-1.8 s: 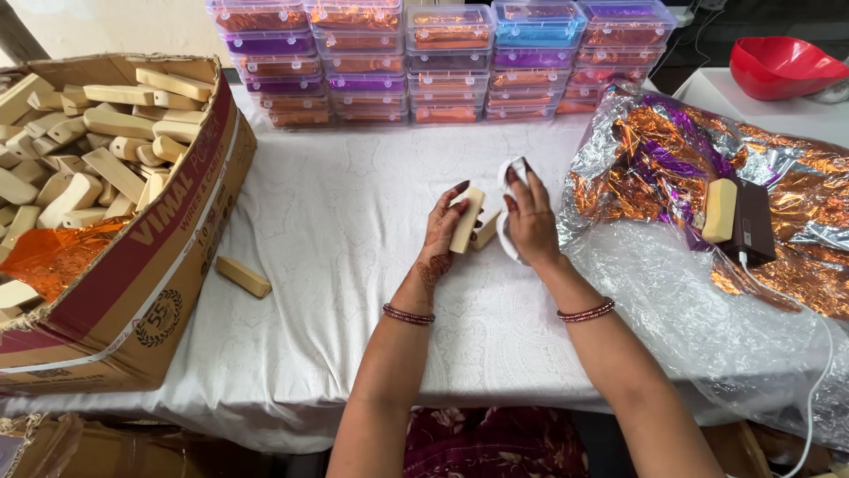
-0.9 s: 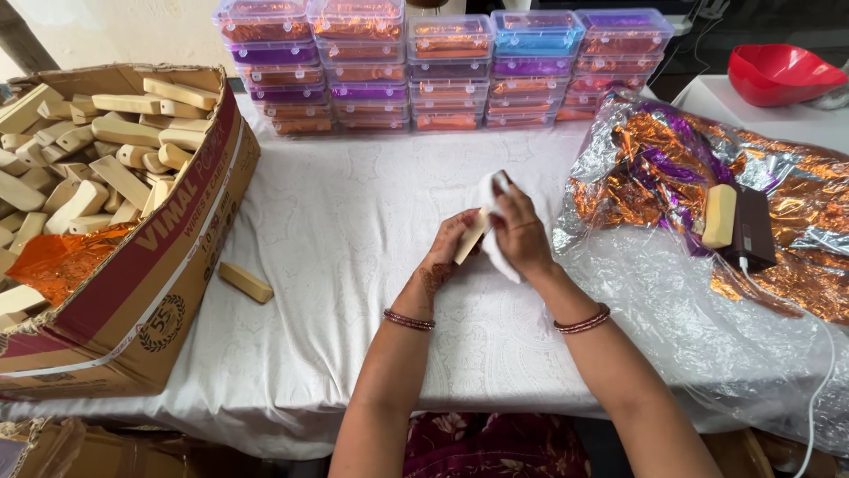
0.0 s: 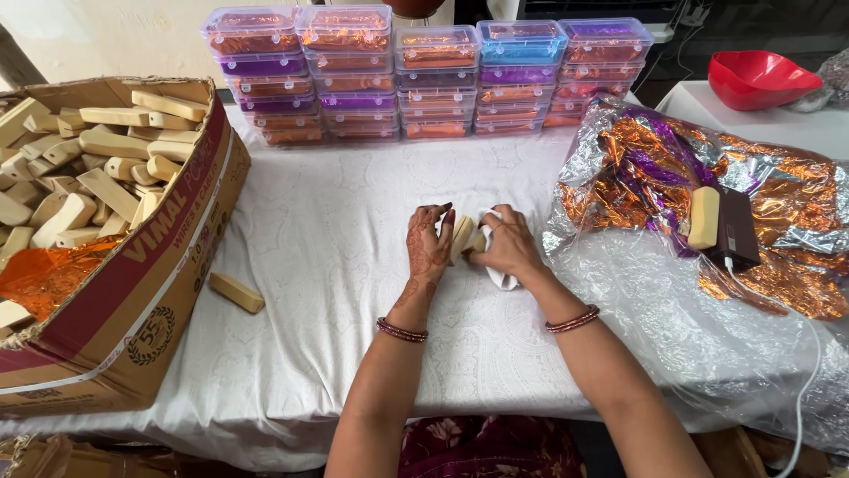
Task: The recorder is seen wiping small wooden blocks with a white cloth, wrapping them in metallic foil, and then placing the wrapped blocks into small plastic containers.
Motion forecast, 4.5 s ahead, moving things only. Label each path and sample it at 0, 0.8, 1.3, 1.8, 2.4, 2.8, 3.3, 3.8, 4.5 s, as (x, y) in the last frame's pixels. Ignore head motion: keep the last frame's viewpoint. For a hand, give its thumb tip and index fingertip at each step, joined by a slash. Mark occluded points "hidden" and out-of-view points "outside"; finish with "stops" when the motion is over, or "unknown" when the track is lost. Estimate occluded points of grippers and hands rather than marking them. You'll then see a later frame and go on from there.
small pale wooden block: (459, 235) (457, 256) (455, 228) (432, 210) (460, 212) (463, 212) (461, 214) (452, 234) hidden
small pale wooden block: (475, 242) (461, 283) (461, 283) (469, 216) (487, 217) (466, 223) (458, 214) (450, 240) hidden
white wiping cloth: (495, 252) (484, 225) (493, 216) (493, 216) (493, 216) (493, 216) (493, 216) (458, 201) (442, 235)
left hand: (451, 216)/(448, 206) (451, 213)/(452, 194) (453, 233)/(445, 211) (428, 217)/(421, 199) (460, 216)/(450, 191) (468, 223)/(452, 193) (480, 231)/(461, 201) (461, 235)/(446, 203) (459, 248)/(437, 191)
right hand: (469, 264)/(481, 218) (492, 211)/(488, 194) (451, 264)/(462, 246) (500, 209)/(495, 191) (500, 204)/(513, 187) (479, 218)/(497, 192) (488, 211)/(491, 182) (475, 222)/(469, 211) (452, 239)/(460, 219)

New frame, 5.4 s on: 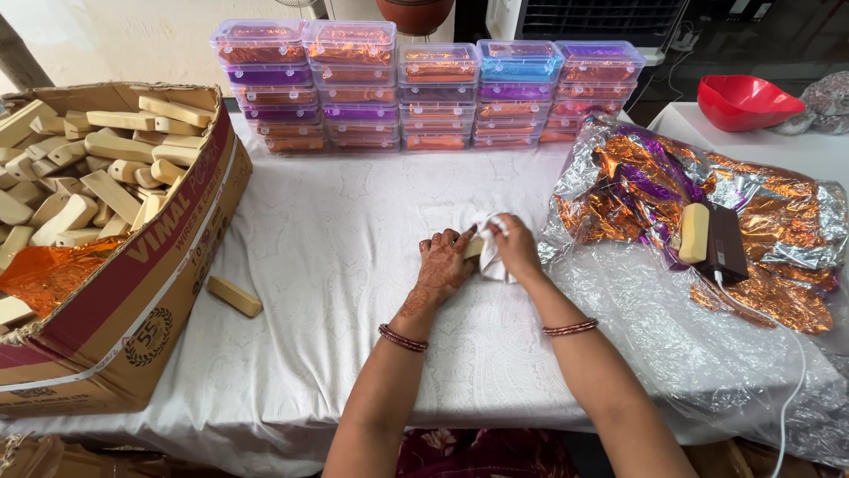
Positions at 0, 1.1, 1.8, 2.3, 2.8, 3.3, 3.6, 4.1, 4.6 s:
small pale wooden block: (472, 246) (472, 265) (467, 260) (441, 233) (457, 264) (422, 222) (457, 257) (416, 224) (426, 230)
small pale wooden block: hidden (477, 270) (472, 266) (449, 235) (442, 228) (435, 222) (464, 261) (427, 224) (438, 232)
white wiping cloth: (492, 250) (487, 239) (476, 232) (464, 232) (471, 233) (436, 273) (476, 245) (451, 271) (514, 235)
left hand: (479, 262)/(474, 228) (468, 245)/(482, 245) (463, 240)/(478, 250) (467, 243)/(438, 208) (456, 232)/(473, 229) (409, 226)/(418, 207) (451, 236)/(464, 224) (420, 222)/(415, 206) (471, 246)/(472, 219)
right hand: (496, 228)/(496, 221) (481, 233)/(483, 218) (464, 245)/(469, 220) (463, 240)/(458, 227) (459, 247)/(461, 220) (447, 275)/(439, 272) (484, 245)/(475, 233) (461, 260)/(450, 259) (462, 370)/(461, 354)

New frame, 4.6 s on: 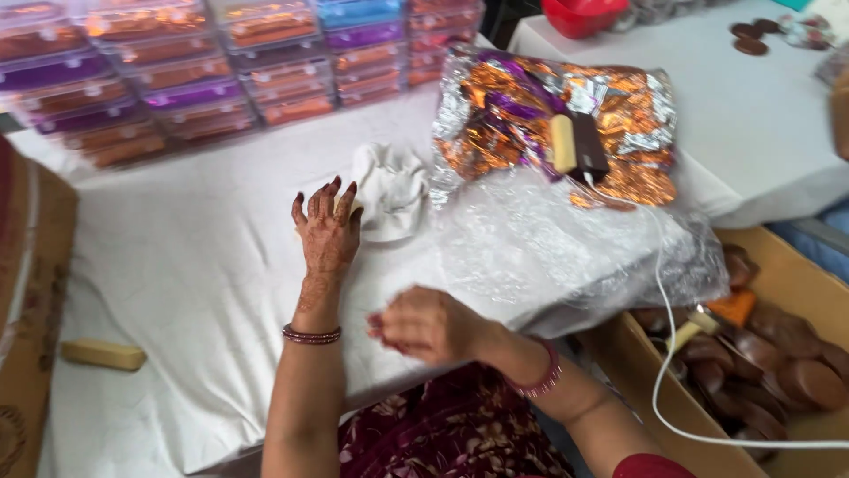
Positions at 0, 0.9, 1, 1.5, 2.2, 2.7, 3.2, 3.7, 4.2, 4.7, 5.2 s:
small pale wooden block: (306, 212) (328, 220) stops
small pale wooden block: (319, 212) (345, 224) stops
orange and silver foil sheet: hidden hidden hidden hidden hidden (501, 174) (524, 209) (532, 241) (545, 250) (545, 260) (531, 265)
left hand: (364, 215)/(356, 187) (531, 251)/(547, 233) (523, 249)/(537, 237) (511, 245)/(524, 237) (507, 245)/(526, 211) (508, 232)/(494, 191) (512, 240)/(509, 203) (517, 234)/(516, 201) (541, 243)/(535, 229) (536, 241)/(530, 211) (502, 220)/(514, 193)
right hand: (383, 343)/(378, 328) (504, 255)/(508, 251) (490, 235)/(496, 212) (494, 168)/(501, 146) (488, 180)/(486, 166) (497, 206)/(496, 191) (514, 273)/(525, 256) (529, 296)/(536, 290) (543, 290)/(548, 282) (535, 299)/(549, 282) (526, 312)/(531, 291)

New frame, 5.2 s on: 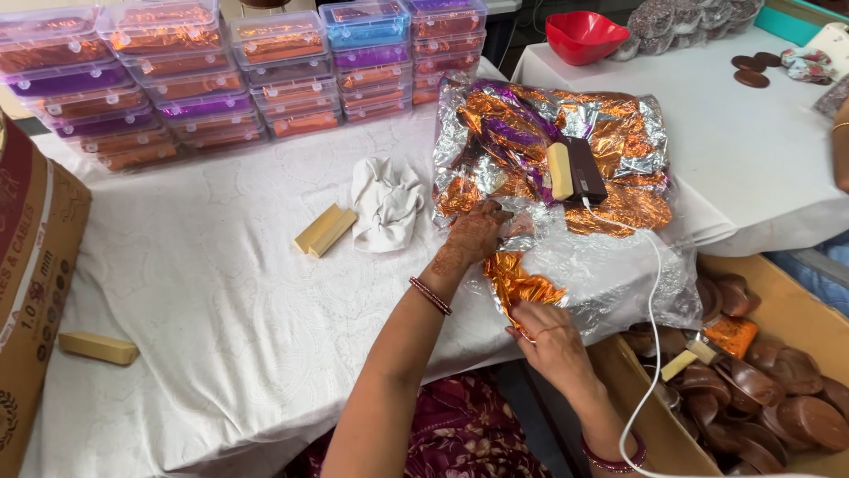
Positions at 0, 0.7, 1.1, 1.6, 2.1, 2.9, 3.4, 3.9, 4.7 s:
small pale wooden block: (317, 227) (317, 227) (317, 227) hidden hidden (317, 246) (358, 179) (316, 253) (320, 255)
small pale wooden block: (333, 232) (333, 232) (333, 232) hidden hidden (326, 253) (370, 176) (326, 261) (339, 264)
orange and silver foil sheet: (523, 287) (611, 299) (481, 102) (295, 204) (276, 213) (275, 210) (324, 253) (307, 242) (307, 250)
left hand: (498, 240)/(510, 213) (509, 291)/(509, 263) (492, 269)/(489, 245) (292, 214)/(277, 198) (268, 241)/(236, 223) (257, 241)/(243, 216) (311, 265)/(290, 224) (265, 262)/(268, 250) (253, 259)/(236, 239)
right hand: (515, 334)/(521, 313) (656, 320)/(651, 311) (475, 141)/(477, 114) (346, 200)/(347, 186) (350, 214)/(346, 199) (341, 264)/(333, 227) (362, 206)/(377, 182) (338, 279)/(336, 245) (361, 215)/(376, 198)

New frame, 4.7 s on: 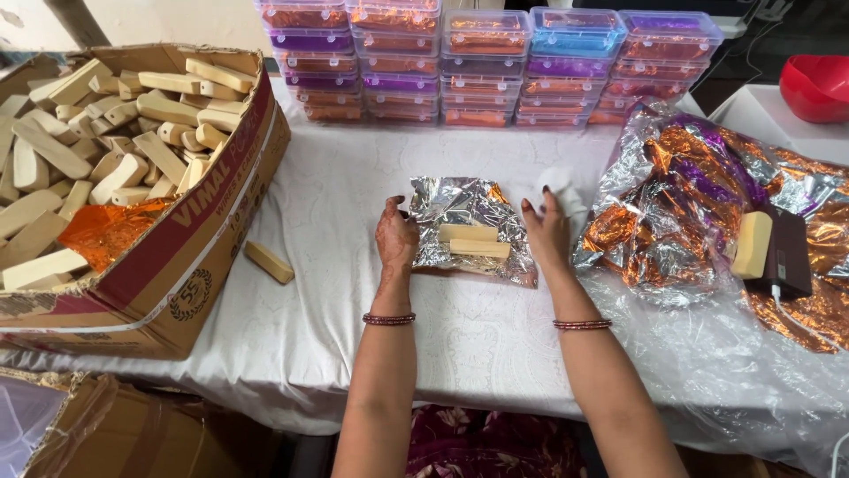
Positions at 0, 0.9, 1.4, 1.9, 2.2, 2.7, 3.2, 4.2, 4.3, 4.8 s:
orange and silver foil sheet: (471, 226) (471, 221) (471, 221) (471, 221) (459, 215) (450, 222) (436, 216) (479, 217) stops
left hand: (409, 220)/(401, 197) (457, 259)/(448, 213) (455, 257)/(456, 227) (462, 252)/(463, 229) (467, 246)/(463, 223) (463, 238)/(460, 222) (464, 238)/(462, 223) (467, 244)/(469, 227) (471, 240)/(470, 227) (466, 237)/(469, 233)
right hand: (517, 207)/(534, 194) (485, 246)/(485, 228) (486, 258)/(490, 226) (515, 205)/(531, 195) (510, 223)/(501, 211) (516, 217)/(508, 199) (478, 249)/(484, 212) (497, 258)/(497, 247) (500, 249)/(501, 243) (497, 244)/(507, 232)

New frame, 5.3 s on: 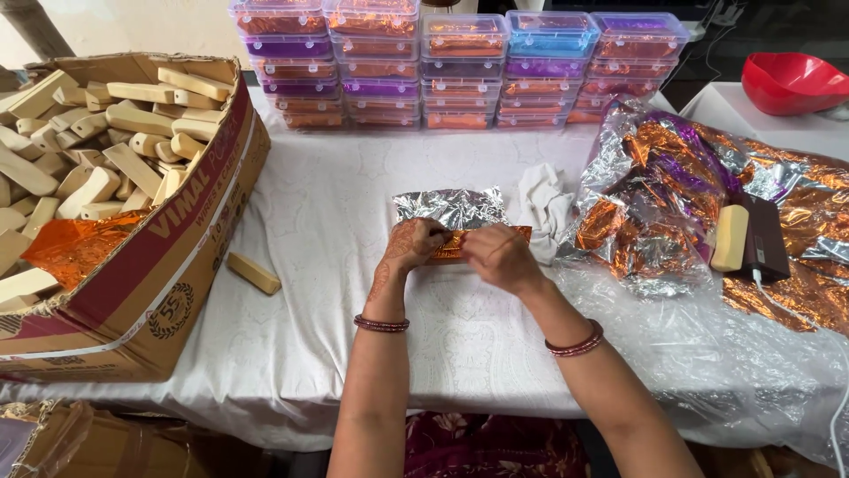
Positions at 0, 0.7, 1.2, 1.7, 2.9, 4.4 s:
left hand: (446, 235)/(445, 234) (441, 241)/(438, 223) (405, 243)/(406, 214) (463, 263)/(467, 239) (456, 253)/(458, 230) (450, 250)/(458, 223)
right hand: (475, 239)/(471, 240) (464, 260)/(464, 237) (457, 259)/(461, 238) (475, 261)/(464, 226) (478, 245)/(476, 230) (480, 229)/(484, 200)

